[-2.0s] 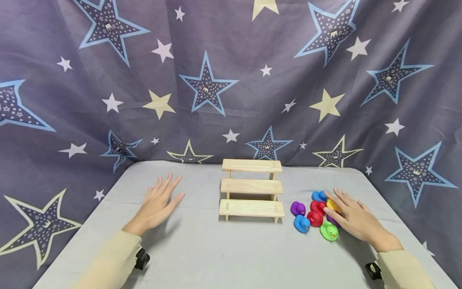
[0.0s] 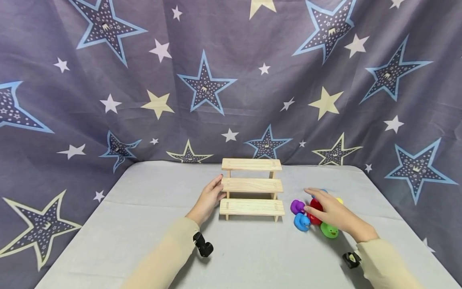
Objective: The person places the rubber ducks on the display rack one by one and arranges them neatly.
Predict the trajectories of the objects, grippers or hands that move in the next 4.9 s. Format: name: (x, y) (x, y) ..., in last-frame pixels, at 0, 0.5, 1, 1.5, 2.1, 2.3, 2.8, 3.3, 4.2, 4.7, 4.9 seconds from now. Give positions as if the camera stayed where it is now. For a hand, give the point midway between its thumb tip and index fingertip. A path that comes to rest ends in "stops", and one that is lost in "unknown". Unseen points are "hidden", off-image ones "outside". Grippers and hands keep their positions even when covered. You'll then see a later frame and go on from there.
purple rubber duck: (297, 207) (297, 207) (297, 207) (297, 205) (297, 204) (298, 201) (298, 190) (286, 182) (244, 167) (237, 161) (236, 160)
right hand: (300, 198) (292, 202) (289, 204) (288, 204) (289, 204) (289, 201) (289, 190) (276, 183) (236, 167) (229, 160) (227, 160)

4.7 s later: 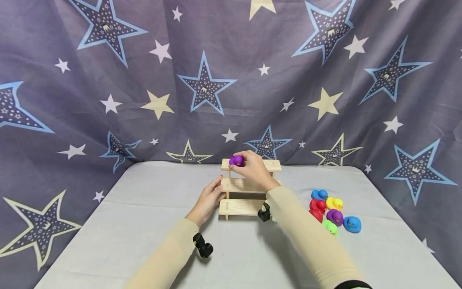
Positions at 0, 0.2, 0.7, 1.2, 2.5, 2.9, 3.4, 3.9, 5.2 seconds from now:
right hand: (228, 161) (227, 160) (226, 160) (231, 160) (266, 176) (278, 186) (286, 203) (290, 220) (290, 220)

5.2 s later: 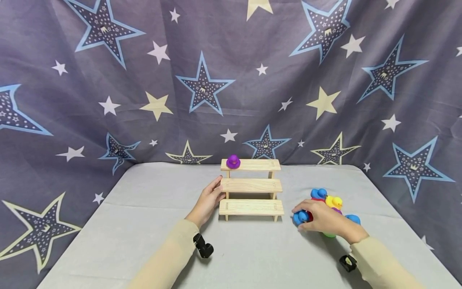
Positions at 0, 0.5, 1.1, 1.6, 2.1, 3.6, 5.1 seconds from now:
blue rubber duck: (301, 218) (300, 210) (294, 195) (281, 182) (263, 169) (251, 162) (251, 163)
right hand: (290, 219) (290, 209) (284, 196) (271, 183) (255, 170) (243, 161) (271, 175)

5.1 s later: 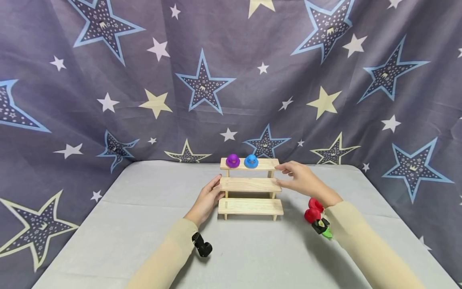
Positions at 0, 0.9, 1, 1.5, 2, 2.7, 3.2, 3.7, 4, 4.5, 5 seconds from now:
red rubber duck: (313, 215) (313, 215) (313, 215) (313, 215) (313, 215) (313, 214) (314, 211) (315, 203) (311, 197) (298, 184) (282, 171)
right hand: (271, 175) (292, 196) (294, 199) (300, 211) (303, 213) (303, 214) (304, 211) (304, 204) (301, 197) (289, 184) (274, 172)

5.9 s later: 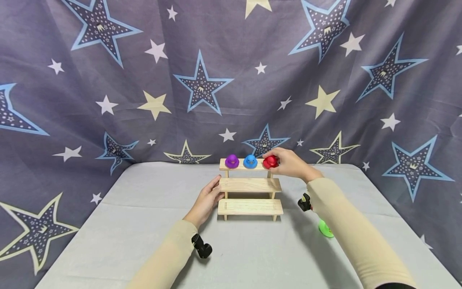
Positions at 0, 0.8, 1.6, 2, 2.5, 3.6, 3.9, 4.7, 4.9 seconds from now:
right hand: (262, 164) (260, 160) (272, 164) (283, 169) (295, 177) (309, 194) stops

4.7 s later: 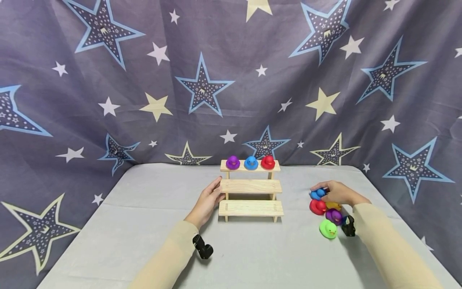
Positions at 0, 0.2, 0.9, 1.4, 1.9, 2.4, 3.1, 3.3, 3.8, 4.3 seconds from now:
blue rubber duck: (318, 194) (319, 193) (320, 186) (311, 185) (296, 183) (270, 186) (239, 182) (235, 181) (233, 184) (233, 184)
right hand: (311, 195) (312, 194) (311, 187) (303, 187) (288, 184) (262, 186) (232, 182) (229, 182) stops

